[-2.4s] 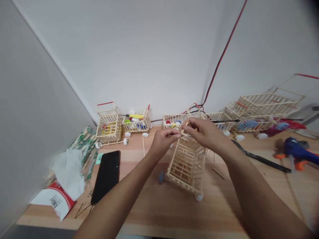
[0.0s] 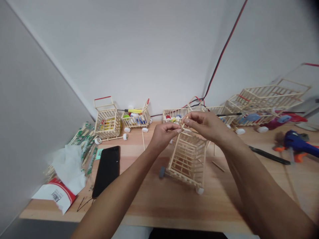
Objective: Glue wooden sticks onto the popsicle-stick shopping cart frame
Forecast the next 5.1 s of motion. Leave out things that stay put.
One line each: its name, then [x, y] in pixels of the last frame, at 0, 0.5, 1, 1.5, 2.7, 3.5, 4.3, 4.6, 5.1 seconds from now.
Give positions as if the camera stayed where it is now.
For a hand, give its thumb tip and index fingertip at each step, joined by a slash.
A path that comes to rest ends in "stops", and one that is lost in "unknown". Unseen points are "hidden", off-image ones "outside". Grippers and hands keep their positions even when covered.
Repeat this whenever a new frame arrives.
right hand: [183, 122]/[186, 127] [183, 122]/[186, 127] [183, 122]/[186, 127] [184, 120]/[186, 126] [184, 123]/[186, 128] [187, 115]/[188, 124] [206, 111]/[201, 113] [219, 115]/[214, 119] [251, 153]/[244, 152]

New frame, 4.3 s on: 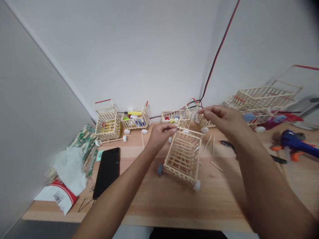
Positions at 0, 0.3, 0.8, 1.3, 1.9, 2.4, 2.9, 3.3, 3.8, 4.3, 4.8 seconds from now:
short wooden stick: [216, 166] [216, 166] [216, 166] [213, 164] [231, 151] [228, 134] [219, 138] [219, 138] [213, 126] [216, 128] [216, 127]
left hand: [178, 130]/[177, 129] [178, 130]/[176, 129] [177, 130]/[177, 128] [170, 134]/[170, 130] [163, 132]/[164, 129] [186, 143]/[189, 142] [160, 156]/[164, 154] [167, 138]/[171, 134] [175, 114]/[179, 112] [181, 118]/[182, 118] [182, 117]/[183, 118]
right hand: [202, 112]/[198, 115] [215, 116]/[210, 120] [246, 152]/[240, 152] [215, 163]/[218, 166] [231, 152]/[222, 148] [227, 133]/[225, 127] [218, 133]/[214, 130] [220, 132]/[217, 130] [214, 121]/[213, 118] [218, 122]/[218, 119] [218, 123]/[217, 120]

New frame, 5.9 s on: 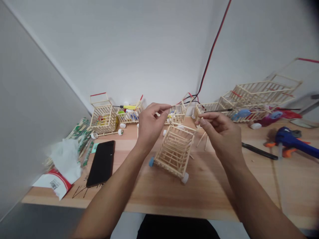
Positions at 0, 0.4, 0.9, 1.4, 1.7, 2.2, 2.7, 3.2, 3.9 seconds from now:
blue hot glue gun: [291, 141] [291, 141] [291, 141] [300, 141] [297, 139] [297, 140] [296, 142] [254, 142] outside
short wooden stick: [199, 121] [202, 120] [203, 125] [186, 116] [183, 115] [188, 124] [242, 177] [238, 171] [234, 163]
left hand: [168, 111]/[173, 108] [180, 114]/[187, 113] [205, 134]/[207, 129] [192, 120]/[190, 116] [189, 119]/[184, 110] [185, 123]/[193, 117] [264, 186]/[262, 180] [261, 176]/[259, 186] [244, 171]/[239, 156]
right hand: [200, 121]/[200, 117] [204, 119]/[204, 116] [205, 124]/[203, 128] [305, 145]/[309, 146] [288, 145]/[306, 146] unknown

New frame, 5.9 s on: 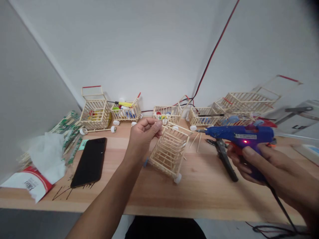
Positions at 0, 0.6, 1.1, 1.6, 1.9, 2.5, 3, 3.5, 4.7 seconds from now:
right hand: [236, 150]/[233, 161] [237, 147]/[237, 164] [235, 150]/[235, 160] [236, 150]/[233, 161] [236, 149]/[232, 160] [235, 148]/[236, 163] [235, 149]/[240, 165] [233, 150]/[237, 163] [235, 149]/[240, 164]

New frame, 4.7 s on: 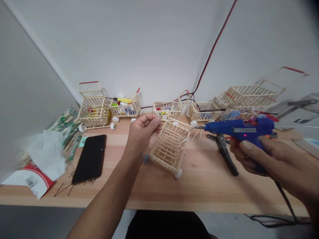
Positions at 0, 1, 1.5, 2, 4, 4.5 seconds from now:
blue hot glue gun: [245, 131] [248, 125] [255, 120] [269, 112] [308, 155] [283, 150]
short wooden stick: [164, 121] [164, 120] [162, 119] [161, 119] [158, 117] [166, 124]
left hand: [163, 118]/[159, 122] [161, 118]/[159, 121] [161, 117]/[158, 120] [161, 117]/[156, 119] [160, 118]/[152, 117] [165, 121]/[161, 122]
right hand: [237, 143]/[242, 158] [240, 138]/[233, 146] [262, 121]/[246, 132] [285, 109]/[259, 136] [313, 148]/[316, 168] [285, 156]/[303, 170]

